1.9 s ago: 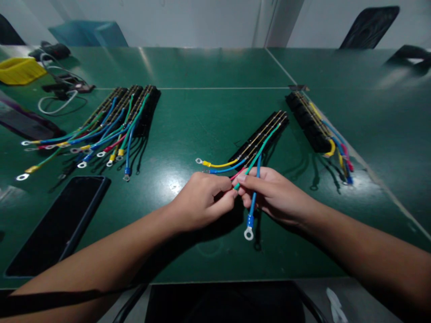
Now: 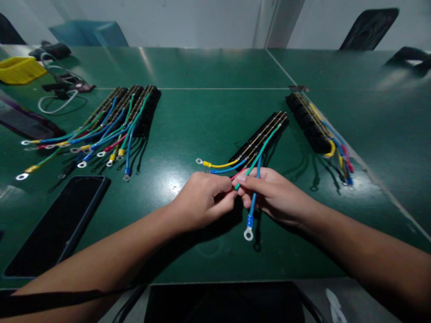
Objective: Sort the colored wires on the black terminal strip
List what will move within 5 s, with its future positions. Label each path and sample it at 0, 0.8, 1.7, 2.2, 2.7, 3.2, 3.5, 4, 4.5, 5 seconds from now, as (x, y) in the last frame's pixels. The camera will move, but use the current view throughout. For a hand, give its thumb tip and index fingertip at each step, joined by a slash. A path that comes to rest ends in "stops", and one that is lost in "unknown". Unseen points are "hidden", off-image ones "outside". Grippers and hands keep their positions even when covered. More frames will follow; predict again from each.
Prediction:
left hand: (235, 194)/(224, 204) (234, 199)/(231, 192) (235, 194)/(228, 200) (236, 194)/(230, 194) stops

